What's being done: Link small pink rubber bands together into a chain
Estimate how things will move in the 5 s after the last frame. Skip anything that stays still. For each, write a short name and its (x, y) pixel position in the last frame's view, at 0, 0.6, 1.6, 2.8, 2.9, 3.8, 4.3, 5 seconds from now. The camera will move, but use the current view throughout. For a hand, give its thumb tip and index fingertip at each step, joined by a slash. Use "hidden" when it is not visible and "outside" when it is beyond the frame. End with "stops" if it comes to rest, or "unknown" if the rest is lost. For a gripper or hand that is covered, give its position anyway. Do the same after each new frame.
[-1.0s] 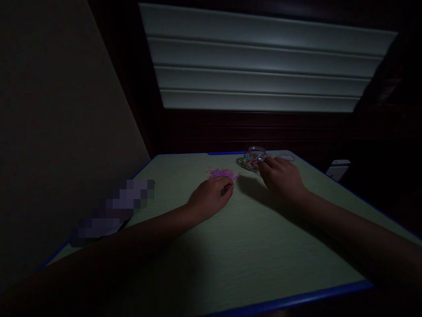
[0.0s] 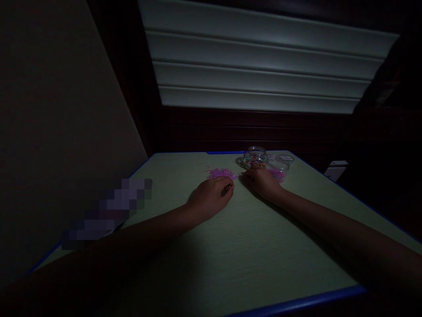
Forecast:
small pink rubber band: (241, 174) (242, 173) (236, 183) stops
right hand: (244, 177)/(244, 180) (247, 175)/(246, 178) (250, 189)/(243, 186) stops

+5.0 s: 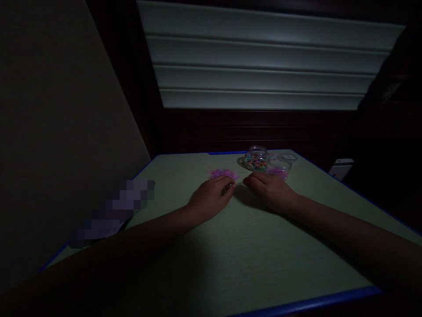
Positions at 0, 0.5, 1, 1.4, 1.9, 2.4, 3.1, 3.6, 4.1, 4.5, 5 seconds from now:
small pink rubber band: (239, 183) (239, 184) (238, 182) (239, 185) (241, 187) (257, 175) (279, 160) hidden hidden hidden hidden
left hand: (234, 186)/(236, 189) (234, 187)/(237, 188) (234, 188)/(237, 189) (234, 189)/(236, 191) (235, 194)/(235, 195) (234, 194)/(234, 198) (235, 196)/(234, 199) (236, 195)/(236, 199) (237, 196)/(237, 199) (237, 195)/(237, 198) (236, 194)/(239, 191)
right hand: (251, 188)/(247, 185) (251, 188)/(246, 185) (246, 190)/(242, 183) (249, 188)/(245, 186) (250, 192)/(247, 190) (273, 169)/(270, 165) (283, 163)/(284, 168) (246, 183)/(244, 186) (250, 176)/(251, 181) (252, 174)/(250, 175) (253, 191)/(249, 189)

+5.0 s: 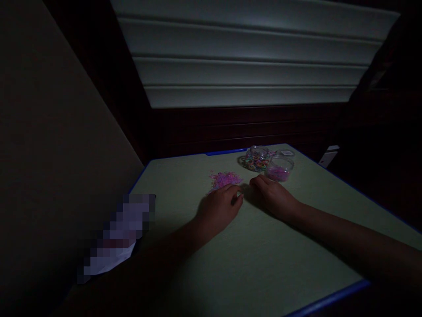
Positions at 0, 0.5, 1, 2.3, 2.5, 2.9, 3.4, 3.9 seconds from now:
right hand: (255, 191)/(251, 189) (254, 195)/(250, 193) stops

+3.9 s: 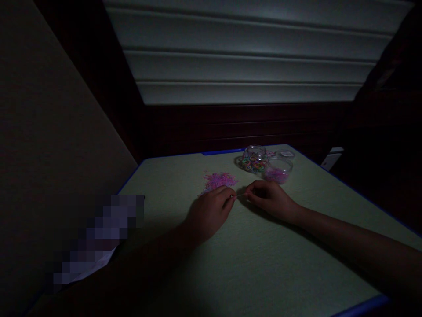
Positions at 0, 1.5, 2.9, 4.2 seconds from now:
small pink rubber band: (240, 195) (282, 157) hidden hidden
right hand: (248, 194)/(246, 197) (289, 161)/(285, 163) (241, 182)/(238, 183) (248, 179)/(247, 184)

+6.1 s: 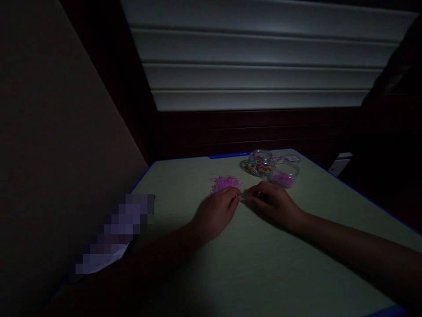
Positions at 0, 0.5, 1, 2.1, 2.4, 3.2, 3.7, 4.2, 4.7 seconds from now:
small pink rubber band: (243, 196) (242, 198) (245, 196) (245, 194) (246, 195) (245, 195) (245, 197) (246, 195) (248, 189)
right hand: (252, 200)/(248, 195) (248, 207)/(245, 198) (251, 197)/(249, 197) (254, 199)/(249, 197) (254, 199)/(249, 198) (252, 201)/(249, 199) (253, 200)/(247, 194) (254, 197)/(249, 196) (262, 191)/(255, 189)

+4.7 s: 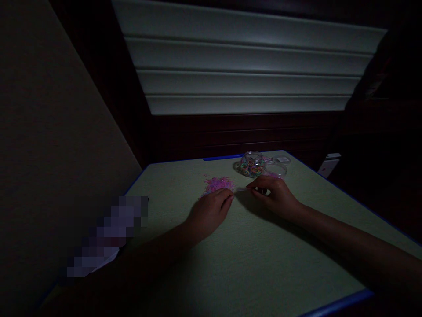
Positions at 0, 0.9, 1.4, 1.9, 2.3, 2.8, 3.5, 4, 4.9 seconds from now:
small pink rubber band: (240, 190) (278, 163) hidden hidden hidden hidden hidden hidden hidden
left hand: (233, 199)/(234, 200) (231, 199)/(232, 200) (230, 199)/(232, 200) (229, 197)/(231, 198) (229, 197)/(231, 197) (229, 197)/(231, 198) (229, 197)/(230, 198) (230, 195)/(232, 187) (230, 197)/(231, 197)
right hand: (254, 192)/(247, 190) (282, 166)/(280, 166) (255, 188)/(248, 186) (236, 192)/(234, 193) (235, 201)/(232, 197) (234, 199)/(232, 198) (249, 187)/(245, 187) (249, 194)/(243, 192) (247, 195)/(241, 193)

